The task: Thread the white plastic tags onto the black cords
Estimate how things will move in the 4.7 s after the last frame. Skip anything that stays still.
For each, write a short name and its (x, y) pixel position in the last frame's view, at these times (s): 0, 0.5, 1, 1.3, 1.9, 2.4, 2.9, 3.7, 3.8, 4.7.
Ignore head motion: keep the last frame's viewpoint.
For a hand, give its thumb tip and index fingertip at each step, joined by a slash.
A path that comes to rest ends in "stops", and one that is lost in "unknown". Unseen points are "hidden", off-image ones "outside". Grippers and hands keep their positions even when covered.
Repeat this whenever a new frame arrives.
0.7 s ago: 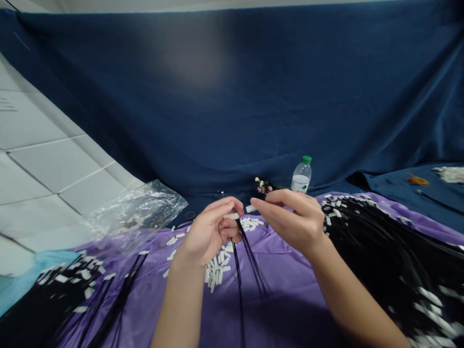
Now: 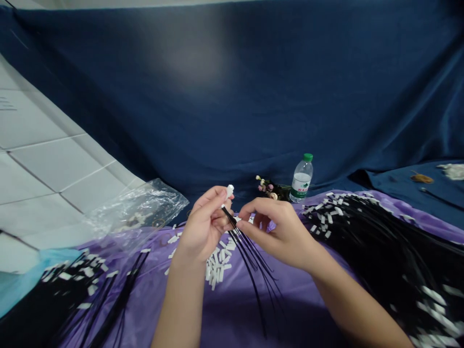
small white plastic tag: (230, 190) (235, 193) (236, 190) (237, 190) (233, 188) (231, 187) (234, 189) (241, 191) (238, 190) (229, 187)
right hand: (243, 225)/(241, 224) (242, 225)/(237, 231) (244, 217)/(244, 225) (243, 217)/(243, 224) (240, 215)/(243, 222) (235, 218)/(238, 224) (235, 215)/(235, 219) (244, 214)/(249, 218) (244, 213)/(248, 218) (345, 152)/(336, 150)

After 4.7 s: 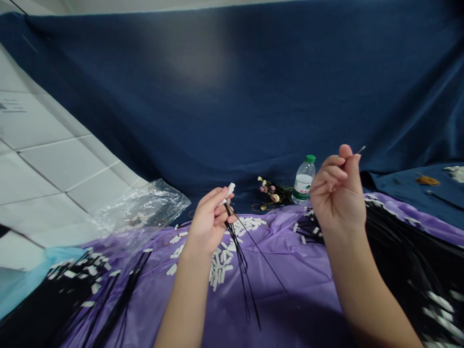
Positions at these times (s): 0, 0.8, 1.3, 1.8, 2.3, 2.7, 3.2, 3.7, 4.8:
bundle of black cords with white end: (239, 246) (249, 249) (249, 249) (250, 250) (251, 251) (245, 249) (244, 251) (243, 252) (233, 242)
small white plastic tag: (231, 188) (245, 194) (248, 196) (250, 196) (250, 200) (251, 202) (252, 204) (252, 205) (224, 186)
left hand: (230, 187)/(228, 196) (246, 195)/(241, 203) (246, 196)/(245, 205) (250, 199)/(248, 209) (255, 202)/(252, 208) (256, 204)/(254, 208) (257, 208)/(254, 213) (257, 208)/(254, 214) (230, 189)/(229, 194)
right hand: (349, 154)/(340, 151) (264, 199)/(260, 202) (266, 201)/(262, 204) (267, 201)/(262, 205) (267, 201)/(263, 207) (268, 203)/(266, 211) (268, 209)/(263, 212) (264, 207)/(258, 211) (341, 163)/(331, 160)

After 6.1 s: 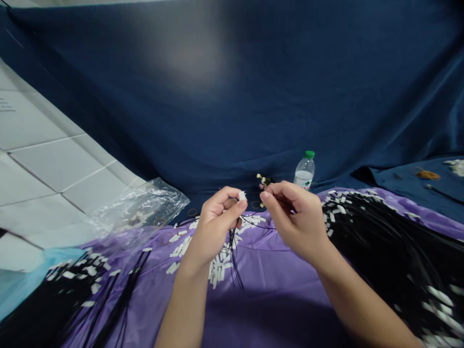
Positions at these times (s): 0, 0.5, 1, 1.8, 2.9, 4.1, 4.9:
bundle of black cords with white end: (233, 245) (237, 247) (250, 241) (252, 243) (239, 243) (244, 246) (244, 246)
small white plastic tag: (242, 196) (250, 204) (230, 186) (230, 186) (217, 182) (241, 194) (241, 195)
left hand: (248, 200)/(247, 202) (257, 207)/(255, 211) (236, 189)/(232, 191) (236, 189)/(233, 191) (224, 184)/(223, 188) (247, 197)/(244, 201) (245, 196)/(243, 202)
right hand: (266, 197)/(267, 205) (262, 205)/(256, 206) (258, 222)/(257, 223) (247, 216)/(246, 224) (289, 181)/(282, 180) (272, 196)/(272, 200) (274, 198)/(270, 202)

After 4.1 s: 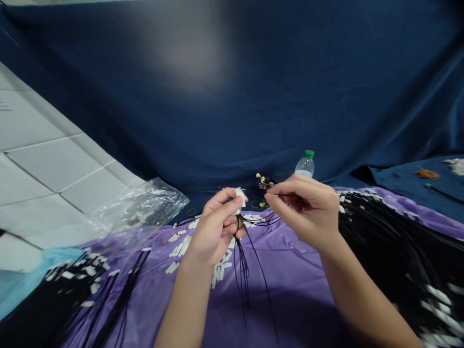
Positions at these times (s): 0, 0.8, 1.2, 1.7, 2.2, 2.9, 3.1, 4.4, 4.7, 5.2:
bundle of black cords with white end: (241, 246) (242, 245) (241, 246) (240, 246) (241, 244) (235, 242) (232, 238) (238, 226) (239, 222) (241, 221)
small white plastic tag: (239, 193) (239, 194) (240, 194) (242, 198) (247, 201) (215, 183) (209, 182) (233, 192) (235, 194) (237, 197)
left hand: (245, 197)/(242, 200) (243, 196)/(241, 201) (243, 195)/(243, 201) (246, 199)/(245, 207) (253, 203)/(249, 212) (216, 184)/(220, 188) (209, 181)/(213, 186) (239, 194)/(236, 197) (241, 198)/(239, 201) (244, 202)/(242, 202)
right hand: (271, 195)/(270, 199) (272, 197)/(268, 201) (272, 197)/(268, 201) (275, 201)/(269, 203) (267, 204)/(263, 206) (254, 229)/(245, 233) (248, 237)/(240, 240) (267, 202)/(265, 211) (270, 200)/(268, 206) (273, 201)/(274, 214)

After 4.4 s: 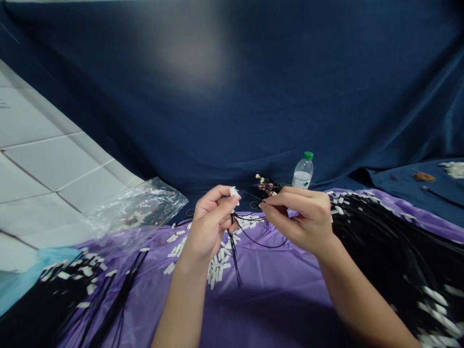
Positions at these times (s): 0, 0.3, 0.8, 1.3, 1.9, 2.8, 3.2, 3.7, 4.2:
bundle of black cords with white end: (239, 227) (240, 223) (242, 222) (245, 225) (245, 229) (236, 234) (236, 234) (233, 235) (248, 222)
small white plastic tag: (234, 192) (236, 195) (238, 198) (241, 200) (243, 203) (219, 184) (219, 184) (220, 184) (239, 192)
left hand: (240, 195)/(237, 198) (242, 199)/(240, 202) (245, 203)/(243, 203) (247, 206)/(245, 208) (250, 207)/(247, 210) (221, 187)/(225, 189) (223, 186)/(225, 189) (230, 185)/(226, 190) (245, 195)/(241, 200)
right hand: (268, 204)/(266, 212) (271, 201)/(269, 207) (274, 202)/(275, 215) (268, 206)/(267, 205) (261, 203)/(258, 202) (243, 227)/(238, 236) (249, 226)/(244, 231) (365, 157)/(347, 155) (265, 200)/(263, 203)

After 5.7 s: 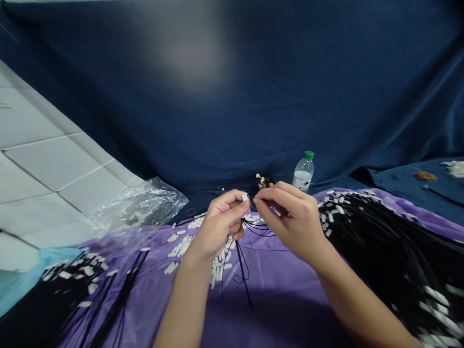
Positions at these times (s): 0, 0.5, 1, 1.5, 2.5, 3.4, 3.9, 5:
bundle of black cords with white end: (247, 227) (231, 229) (227, 226) (244, 218) (246, 222) (250, 232) (236, 180) (235, 200)
small white plastic tag: (245, 197) (217, 184) (217, 183) (232, 188) (238, 194) (246, 198) (207, 181) (212, 181)
left hand: (251, 200)/(248, 205) (223, 184)/(222, 188) (223, 185)/(220, 188) (239, 193)/(234, 194) (246, 200)/(245, 201) (254, 205)/(251, 206) (212, 179)/(213, 186) (217, 180)/(216, 188)
right hand: (260, 200)/(255, 203) (238, 229)/(233, 237) (316, 161)/(309, 163) (260, 197)/(260, 200) (264, 197)/(266, 205) (258, 201)/(255, 202) (240, 219)/(238, 214) (232, 218)/(230, 222)

